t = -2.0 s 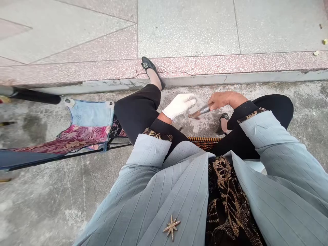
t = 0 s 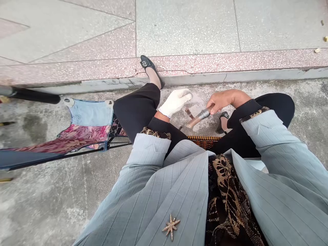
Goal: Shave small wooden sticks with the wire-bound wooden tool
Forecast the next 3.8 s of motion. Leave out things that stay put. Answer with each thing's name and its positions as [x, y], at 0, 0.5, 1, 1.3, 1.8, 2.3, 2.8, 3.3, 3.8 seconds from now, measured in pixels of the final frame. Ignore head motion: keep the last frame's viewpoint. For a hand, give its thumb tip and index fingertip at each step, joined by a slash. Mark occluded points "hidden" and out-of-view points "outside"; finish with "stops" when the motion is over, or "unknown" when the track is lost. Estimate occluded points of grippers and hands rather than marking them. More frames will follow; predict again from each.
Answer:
wire-bound wooden tool: [206, 113] [216, 70] [209, 105] [212, 70] [209, 109] [219, 64] [210, 108] [217, 65] [212, 88]
left hand: [192, 96]/[190, 100] [203, 105]/[198, 109] [194, 95]/[191, 100] [203, 102]/[200, 107] [200, 106]/[199, 110] [201, 103]/[199, 108] [195, 97]/[195, 100] [201, 99]/[198, 105] [199, 102]/[199, 105]
right hand: [208, 110]/[210, 105] [214, 75]/[218, 78] [210, 98]/[214, 96] [208, 75]/[216, 79] [214, 111]/[215, 110] [213, 67]/[219, 73] [214, 111]/[215, 111] [213, 70]/[216, 75] [215, 92]/[217, 92]

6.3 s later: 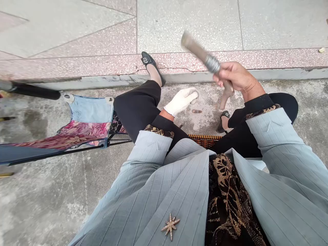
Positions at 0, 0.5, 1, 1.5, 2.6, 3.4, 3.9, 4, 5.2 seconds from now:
wire-bound wooden tool: [214, 66] [213, 76] [215, 78] [217, 72] [210, 97] [214, 84] [211, 79] [218, 65] [218, 76]
left hand: [199, 94]/[198, 100] [202, 103]/[201, 108] [197, 95]/[198, 98] [199, 101]/[200, 104] [195, 104]/[193, 106] [197, 106]/[196, 108] unknown
right hand: [214, 76]/[216, 78] [212, 80]/[215, 82] [215, 89]/[216, 91] [212, 77]/[217, 78] [216, 102]/[217, 102] [213, 89]/[215, 89] [211, 90]/[210, 91] [214, 72]/[217, 76] [218, 80]/[218, 81]

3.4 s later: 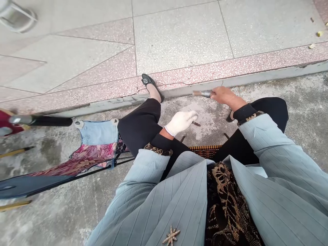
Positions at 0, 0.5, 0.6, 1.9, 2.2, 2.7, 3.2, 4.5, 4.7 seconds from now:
wire-bound wooden tool: [210, 94] [205, 91] [209, 77] [212, 86] [207, 120] [212, 84] [210, 126] [211, 81] [210, 87]
right hand: [210, 98]/[212, 98] [206, 102]/[206, 102] [207, 85]/[211, 87] [213, 89]/[214, 90] [211, 122]/[212, 122] [209, 88]/[215, 89] [216, 125]/[216, 124] [208, 85]/[213, 88] [208, 92]/[210, 92]

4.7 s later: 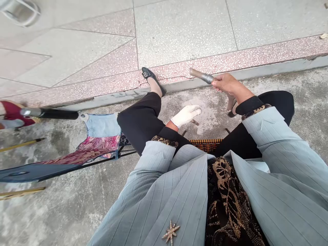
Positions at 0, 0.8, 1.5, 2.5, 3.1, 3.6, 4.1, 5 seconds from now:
wire-bound wooden tool: [211, 80] [211, 72] [206, 94] [212, 111] [209, 86] [206, 92] [203, 88] [211, 104]
small brown wooden stick: [194, 122] hidden hidden [185, 116] [191, 128] [195, 115] hidden hidden
left hand: [201, 111]/[200, 115] [199, 108]/[199, 112] [196, 104]/[196, 109] [195, 103]/[196, 107] [203, 109]/[200, 113] [195, 100]/[196, 105] [199, 107]/[202, 106] [204, 113]/[200, 115]
right hand: [209, 85]/[211, 86] [207, 78]/[211, 81] [208, 101]/[210, 101] [217, 112]/[217, 113] [208, 90]/[209, 89] [210, 96]/[207, 97] [207, 93]/[205, 96] [214, 107]/[214, 105]

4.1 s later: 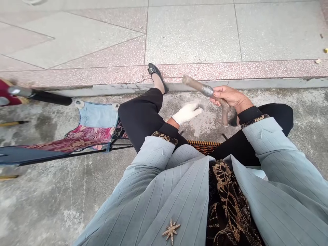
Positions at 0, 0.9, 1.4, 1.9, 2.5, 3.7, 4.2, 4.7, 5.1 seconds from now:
wire-bound wooden tool: [210, 92] [213, 108] [217, 92] [209, 97] [209, 81] [210, 105] [214, 84] [206, 114] [212, 97]
left hand: [201, 109]/[204, 110] [206, 116]/[202, 118] [196, 119]/[200, 114] unknown
right hand: [213, 96]/[209, 100] [215, 112]/[216, 110] [222, 95]/[216, 98] [212, 101]/[209, 103] [208, 83]/[211, 87] [212, 109]/[217, 109] [210, 87]/[214, 93] [208, 116]/[214, 115] [211, 100]/[215, 100]

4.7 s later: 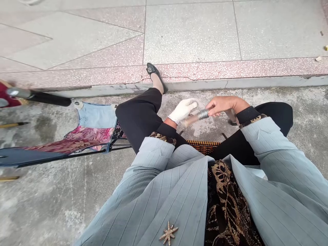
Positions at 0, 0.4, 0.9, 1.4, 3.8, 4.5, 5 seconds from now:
wire-bound wooden tool: [204, 113] [211, 96] [209, 89] [211, 118] [209, 118] [208, 104] [210, 88]
small brown wooden stick: [195, 122] [195, 122] [195, 122] [195, 122] [194, 123] [203, 126] [196, 127]
left hand: [198, 104]/[197, 107] [206, 113]/[202, 117] [204, 107]/[201, 111] [202, 110]/[200, 113] [202, 112]/[199, 112] [198, 109]/[198, 106] [205, 113]/[204, 116]
right hand: [207, 116]/[213, 115] [209, 99]/[214, 99] [205, 93]/[211, 98] [212, 120]/[219, 118] [212, 122]/[218, 120] [210, 106]/[215, 109] [207, 90]/[210, 94]

